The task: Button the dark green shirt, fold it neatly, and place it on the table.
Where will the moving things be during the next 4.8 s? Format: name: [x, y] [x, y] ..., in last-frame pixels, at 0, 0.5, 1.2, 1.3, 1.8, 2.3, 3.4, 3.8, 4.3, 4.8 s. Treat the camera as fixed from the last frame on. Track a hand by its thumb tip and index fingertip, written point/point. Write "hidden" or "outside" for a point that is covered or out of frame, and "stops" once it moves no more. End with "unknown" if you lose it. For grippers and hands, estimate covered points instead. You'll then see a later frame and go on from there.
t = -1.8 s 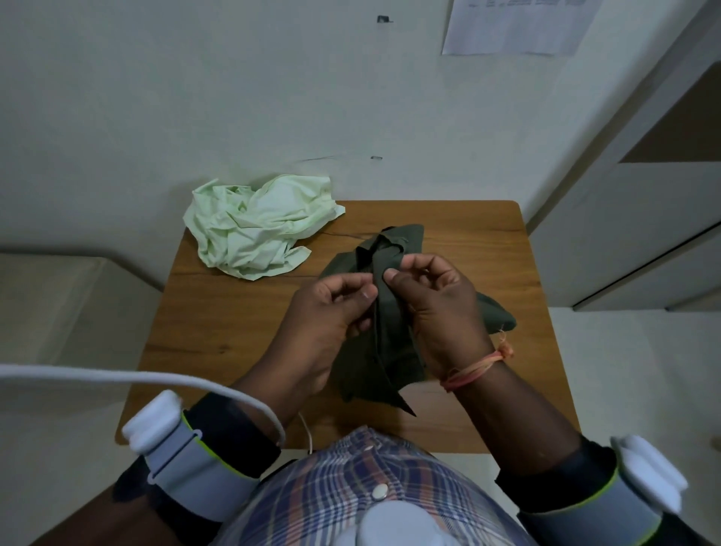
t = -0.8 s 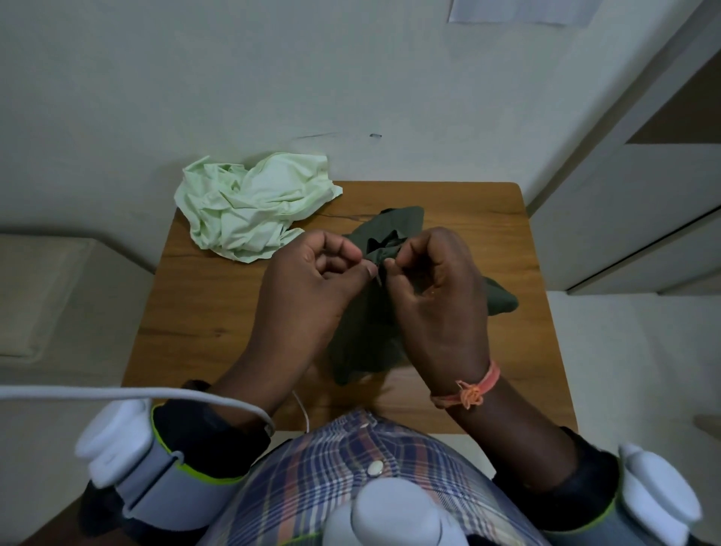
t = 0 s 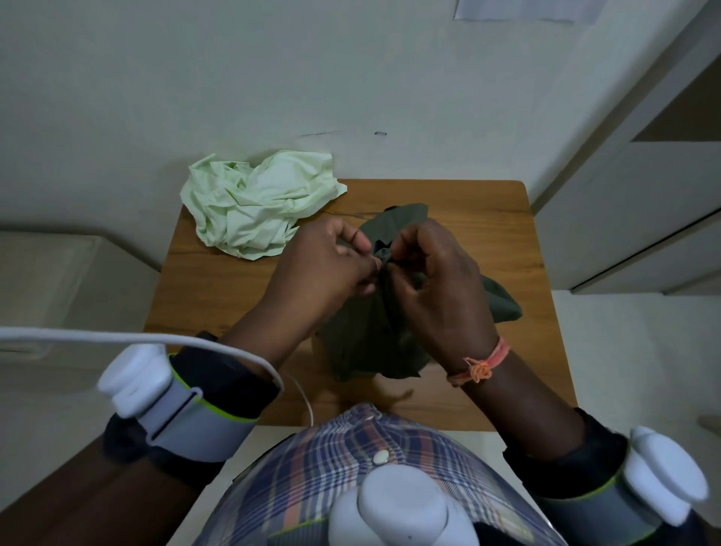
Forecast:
dark green shirt: [383, 306] [384, 301] [393, 291] stops
left hand: [377, 263]/[364, 251] [389, 229]/[370, 215] [400, 220]/[386, 217] [396, 222]/[382, 217] [378, 245]/[371, 237] [391, 272]/[371, 255] [385, 274]/[378, 259] [368, 268]/[347, 261] [381, 261]/[380, 253] [384, 259]/[386, 259]
right hand: [393, 268]/[396, 254] [403, 233]/[407, 220] [407, 225]/[408, 234] [404, 228]/[404, 235] [394, 245]/[390, 247] [401, 247]/[409, 236] [393, 276]/[395, 247] [413, 259]/[418, 251] [397, 258]/[409, 249] [404, 263]/[418, 258]

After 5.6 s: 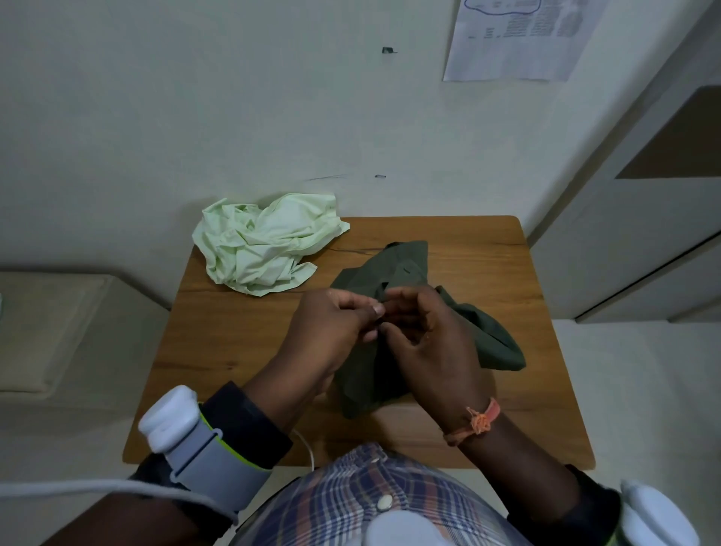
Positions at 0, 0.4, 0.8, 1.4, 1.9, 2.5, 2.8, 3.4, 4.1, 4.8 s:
dark green shirt: [389, 343] [391, 340] [399, 326] [412, 354] [429, 342] [431, 305] [455, 242] [446, 337] [436, 297] [427, 265]
left hand: [379, 309]/[382, 310] [373, 314]/[385, 320] [393, 388]/[400, 399] [405, 326]/[407, 310] [361, 318]/[382, 305] [365, 210]/[374, 196] [301, 122]/[309, 133] [355, 226]/[358, 235] [312, 139]/[325, 106] outside
right hand: [384, 325]/[387, 293] [389, 318]/[396, 307] [400, 334]/[396, 343] [416, 337]/[429, 331] [485, 433]/[493, 431] [488, 238]/[473, 235] [575, 134]/[550, 144] [614, 162]/[597, 176] outside outside/[609, 1]

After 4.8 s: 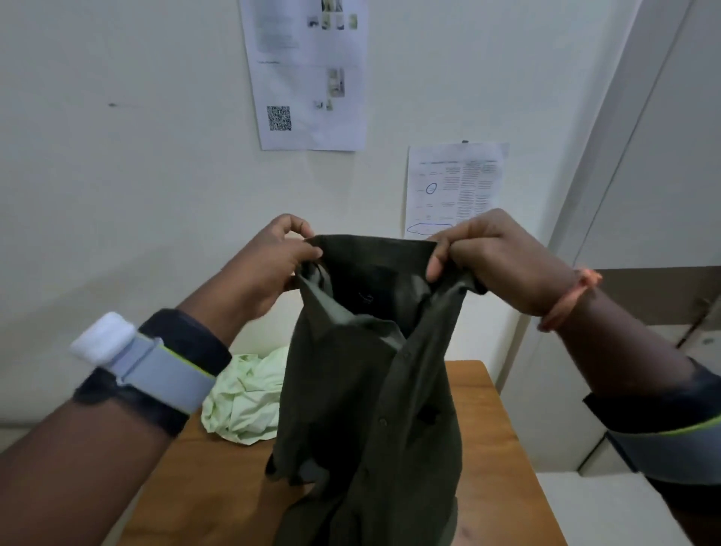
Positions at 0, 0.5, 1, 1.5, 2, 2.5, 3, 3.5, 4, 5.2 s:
dark green shirt: [377, 394] [396, 415] [365, 424] [364, 421] [365, 418] [374, 421] [370, 423] [367, 422] [372, 417] [364, 422]
left hand: [319, 250]/[316, 241] [366, 348]/[369, 336] [378, 282]/[356, 287] [322, 299]/[329, 294] [341, 287]/[337, 285] [373, 278]/[372, 282] [390, 298]/[384, 294] [367, 273]/[373, 293] [375, 276]/[380, 294] [354, 298]/[348, 300]
right hand: [454, 261]/[432, 278] [436, 258]/[428, 275] [396, 362]/[407, 321] [418, 312]/[412, 308] [424, 300]/[418, 300] [403, 285]/[382, 280] [389, 284]/[388, 281] [383, 290]/[383, 282] [389, 282]/[381, 288] [393, 388]/[374, 357]

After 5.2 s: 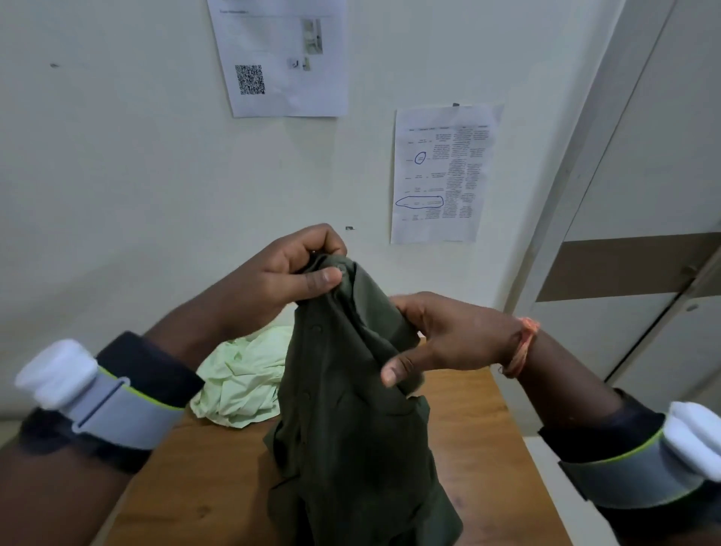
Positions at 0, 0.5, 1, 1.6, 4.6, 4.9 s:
dark green shirt: [355, 411] [371, 398] [399, 393] [347, 367] hidden [341, 435]
left hand: [339, 278]/[332, 280] [324, 258]/[334, 279] [377, 359]/[374, 348] [245, 292]/[232, 267] unknown
right hand: [384, 373]/[364, 340] [421, 238]/[427, 222] [435, 199]/[423, 190] [476, 250]/[486, 244] [561, 489]/[566, 475] [476, 485]/[506, 520]

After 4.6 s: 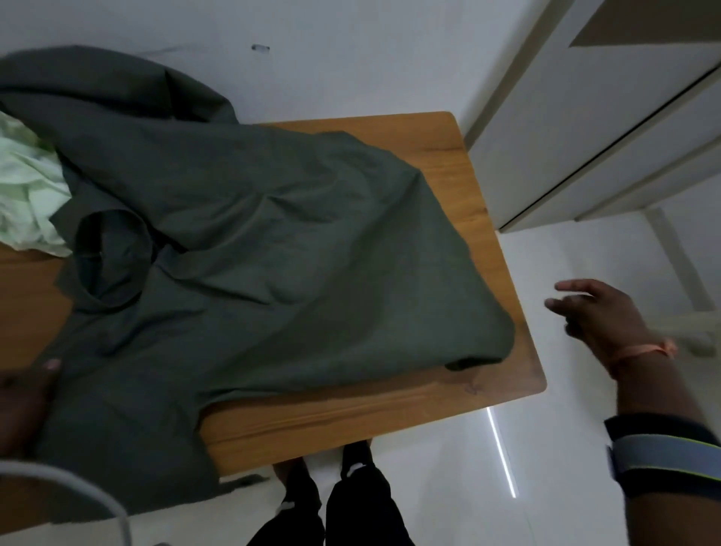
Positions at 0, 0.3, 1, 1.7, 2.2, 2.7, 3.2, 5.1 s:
dark green shirt: hidden [266, 263] [263, 266] [292, 279] [313, 282] [316, 283] [332, 291] [290, 302]
right hand: [552, 303]/[558, 287] [453, 308]/[474, 333] [500, 365]/[481, 367] [437, 342]/[461, 300] [415, 328]/[429, 286] [476, 396]/[475, 383] [515, 396]/[512, 387] [482, 407]/[483, 399]

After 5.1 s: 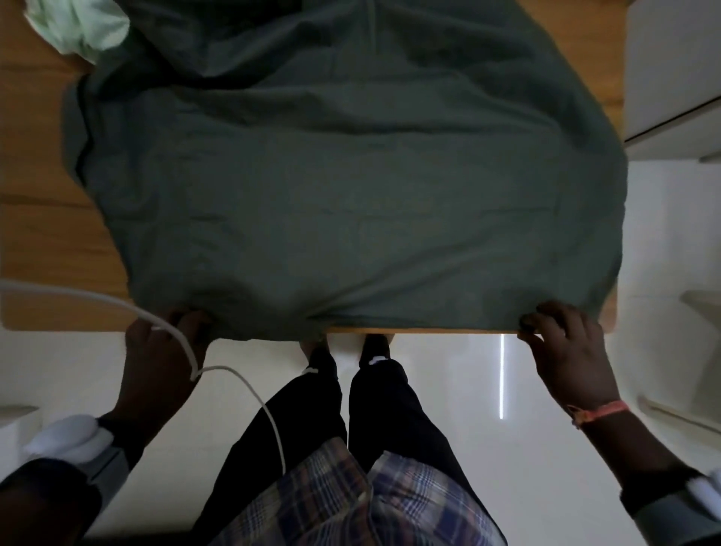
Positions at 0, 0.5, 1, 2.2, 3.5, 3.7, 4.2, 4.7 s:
dark green shirt: [349, 169] [356, 174] [354, 123] [316, 101] [345, 104] [351, 96] [335, 102] [318, 113]
left hand: [203, 324]/[198, 326] [162, 311]/[166, 317] [156, 105]/[170, 111] [160, 192]/[182, 201] [186, 157]/[195, 152] [197, 147]/[189, 164] [217, 127]/[213, 127] [196, 132]/[190, 130]
right hand: [533, 327]/[537, 320] [581, 316]/[575, 307] [569, 140]/[567, 136] [192, 78]/[205, 82] [483, 123]/[515, 99] [520, 110]/[535, 122] [491, 89]/[513, 97] [273, 33]/[285, 20]

